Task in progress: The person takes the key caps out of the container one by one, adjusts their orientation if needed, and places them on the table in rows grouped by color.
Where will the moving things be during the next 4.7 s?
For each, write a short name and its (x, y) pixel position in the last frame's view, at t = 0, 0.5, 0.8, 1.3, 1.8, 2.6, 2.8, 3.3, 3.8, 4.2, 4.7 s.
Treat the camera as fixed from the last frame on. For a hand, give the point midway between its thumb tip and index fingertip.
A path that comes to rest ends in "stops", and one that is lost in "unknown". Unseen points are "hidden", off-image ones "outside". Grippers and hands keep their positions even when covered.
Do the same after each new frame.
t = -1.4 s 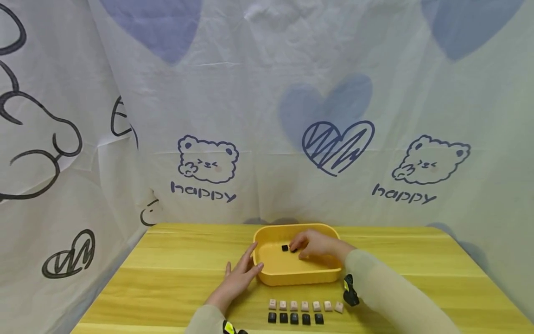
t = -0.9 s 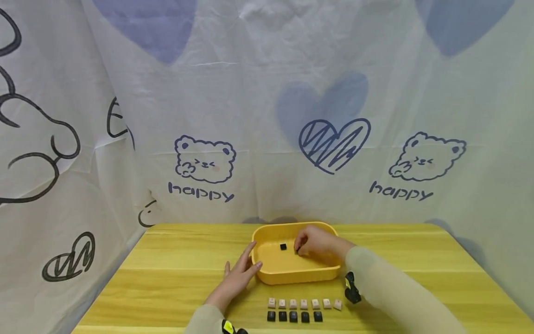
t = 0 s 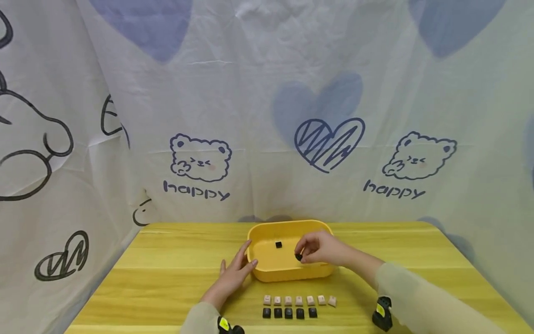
black key cap: (299, 256) (309, 273) (317, 285) (325, 298) (324, 305) (323, 310) stops
right hand: (295, 253) (302, 268) (312, 279) (319, 291) (317, 299) (315, 304) (315, 302) (311, 277) (295, 252) (286, 243) (282, 240)

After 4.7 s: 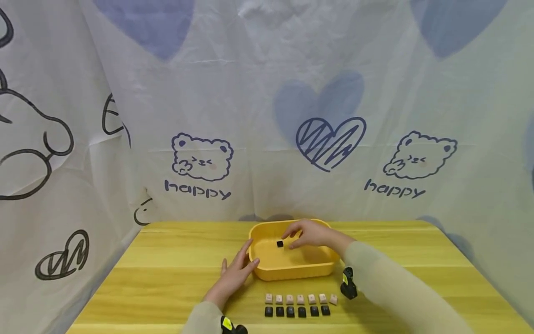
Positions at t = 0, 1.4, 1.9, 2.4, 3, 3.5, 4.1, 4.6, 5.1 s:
black key cap: (279, 244) (288, 252) (294, 254) (303, 249) (318, 264) (331, 286) (334, 294) (332, 294) hidden
right hand: (283, 239) (283, 251) (290, 252) (299, 248) (314, 260) (328, 282) (329, 288) (327, 289) unknown

